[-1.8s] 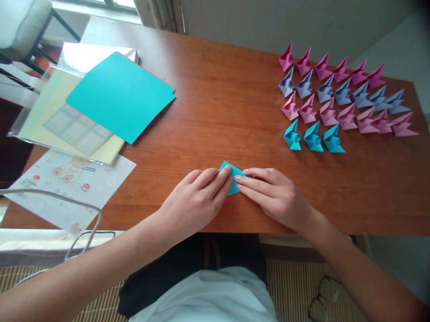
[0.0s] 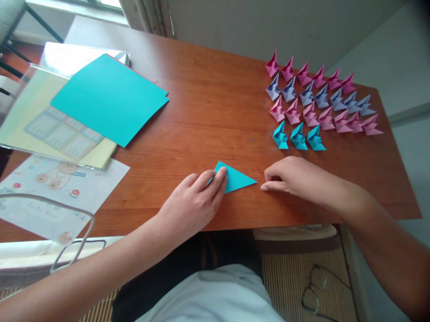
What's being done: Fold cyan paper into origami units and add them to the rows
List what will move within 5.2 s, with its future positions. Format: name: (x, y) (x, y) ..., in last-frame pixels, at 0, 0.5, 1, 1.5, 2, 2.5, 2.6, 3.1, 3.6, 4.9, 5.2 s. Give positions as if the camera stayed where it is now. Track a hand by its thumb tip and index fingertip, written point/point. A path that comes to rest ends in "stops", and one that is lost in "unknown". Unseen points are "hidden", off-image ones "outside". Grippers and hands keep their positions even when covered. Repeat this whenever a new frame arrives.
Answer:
left hand: (216, 192)/(226, 178) (213, 187)/(223, 178) (212, 193)/(226, 178) (224, 188)/(230, 170) (227, 189)/(231, 166) (227, 188)/(230, 158) (232, 189)/(228, 154) (233, 176)/(233, 154) (226, 174)/(231, 152) (230, 173)/(227, 156) (231, 176)/(227, 155)
right hand: (265, 187)/(280, 190) (239, 175)/(247, 180) (244, 178)/(251, 183) (245, 177)/(248, 181) (241, 177)/(245, 181) (245, 174)/(244, 160) (253, 174)/(254, 153) (230, 184)/(235, 158) (242, 175)/(236, 158) (246, 181)/(232, 173) (243, 184)/(230, 174)

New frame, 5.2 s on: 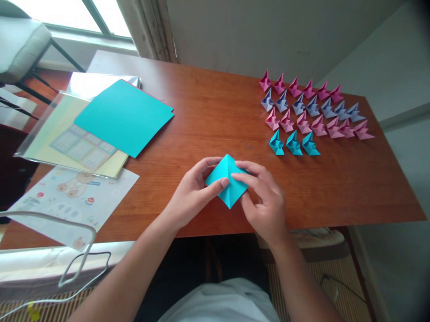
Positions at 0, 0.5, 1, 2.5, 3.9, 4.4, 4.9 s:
folded cyan origami paper: (228, 181) (228, 180) (231, 182) (232, 189) (228, 179) (225, 180) (232, 189)
left hand: (231, 180)/(228, 162) (231, 182)/(227, 172) (229, 177)/(231, 175) (233, 182)/(229, 187) (223, 171)/(224, 181) (232, 179)/(225, 181) (232, 186)/(226, 192)
right hand: (243, 188)/(230, 178) (243, 168)/(237, 160) (240, 164)/(238, 167) (235, 168)/(235, 174) (237, 166)/(233, 174) (236, 168)/(232, 174) (236, 170)/(234, 176)

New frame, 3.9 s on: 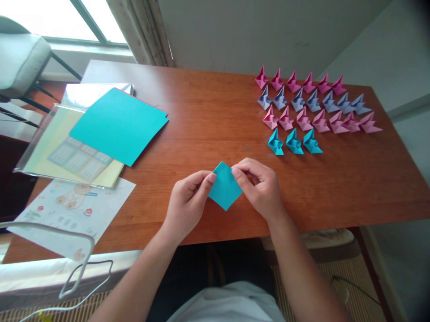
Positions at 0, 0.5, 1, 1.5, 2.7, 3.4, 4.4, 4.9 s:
folded cyan origami paper: (224, 185) (221, 186) (229, 195) (225, 192) (226, 183) (226, 198) (234, 188) (234, 191)
left hand: (218, 177)/(221, 187) (229, 185)/(223, 186) (230, 191)/(224, 198) (225, 185)/(222, 194) (210, 175)/(212, 176) (223, 185)/(223, 190) (239, 190)/(234, 196) (239, 192)/(237, 195)
right hand: (233, 171)/(230, 180) (232, 173)/(228, 180) (232, 175)/(230, 182) (229, 175)/(231, 186) (235, 172)/(237, 181) (229, 180)/(227, 182) (241, 168)/(241, 172) (238, 172)/(240, 179)

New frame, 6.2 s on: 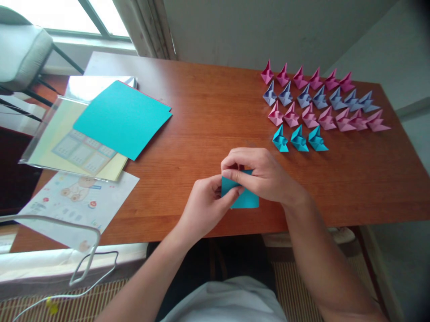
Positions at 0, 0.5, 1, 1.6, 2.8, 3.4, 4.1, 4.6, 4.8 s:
folded cyan origami paper: (242, 191) (231, 171) (228, 167) (223, 186) stops
left hand: (245, 189)/(236, 199) (242, 182)/(237, 184) (238, 183)/(233, 189) (219, 177)/(216, 177) (209, 198)/(220, 189) (219, 207)/(224, 193) (218, 202)/(222, 191) (216, 205)/(224, 190) (216, 206)/(223, 191)
right hand: (224, 172)/(227, 178) (239, 162)/(240, 173) (243, 160)/(242, 166) (232, 175)/(232, 183) (233, 200)/(225, 185) (233, 199)/(231, 188) (252, 176)/(249, 161) (232, 166)/(233, 169) (224, 166)/(231, 168)

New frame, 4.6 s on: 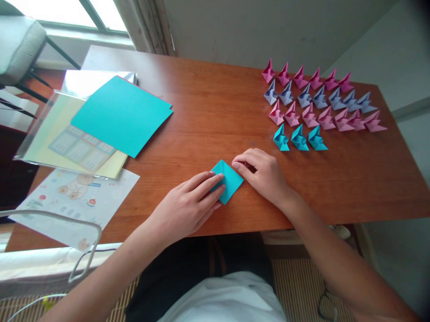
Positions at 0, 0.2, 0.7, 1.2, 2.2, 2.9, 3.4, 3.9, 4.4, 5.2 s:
left hand: (218, 203)/(225, 188) (217, 204)/(225, 189) (220, 204)/(227, 187) (218, 205)/(226, 188) (218, 204)/(225, 187) (211, 202)/(227, 182) (212, 197)/(225, 186) (205, 199)/(225, 184) (228, 187)/(224, 187) (227, 188)/(228, 190)
right hand: (233, 164)/(234, 168) (225, 164)/(231, 167) (228, 166)/(226, 166) (227, 176)/(225, 162) (251, 184)/(245, 165) (234, 191)/(226, 185) (230, 193)/(226, 187) (232, 194)/(226, 191) (233, 185)/(228, 189) (245, 186)/(239, 185)

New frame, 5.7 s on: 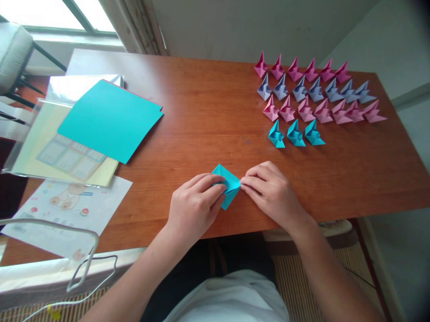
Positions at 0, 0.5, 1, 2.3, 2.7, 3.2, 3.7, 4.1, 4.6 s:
left hand: (224, 191)/(226, 193) (220, 193)/(224, 193) (202, 192)/(205, 191) (220, 181)/(219, 185) (219, 180)/(220, 183) (220, 179)/(219, 183) (216, 177)/(220, 165) stops
right hand: (243, 185)/(239, 188) (237, 188)/(230, 190) (238, 190)/(231, 190) (246, 182)/(244, 187) (241, 182)/(239, 187) (230, 175)/(230, 178) (227, 169)/(230, 175) stops

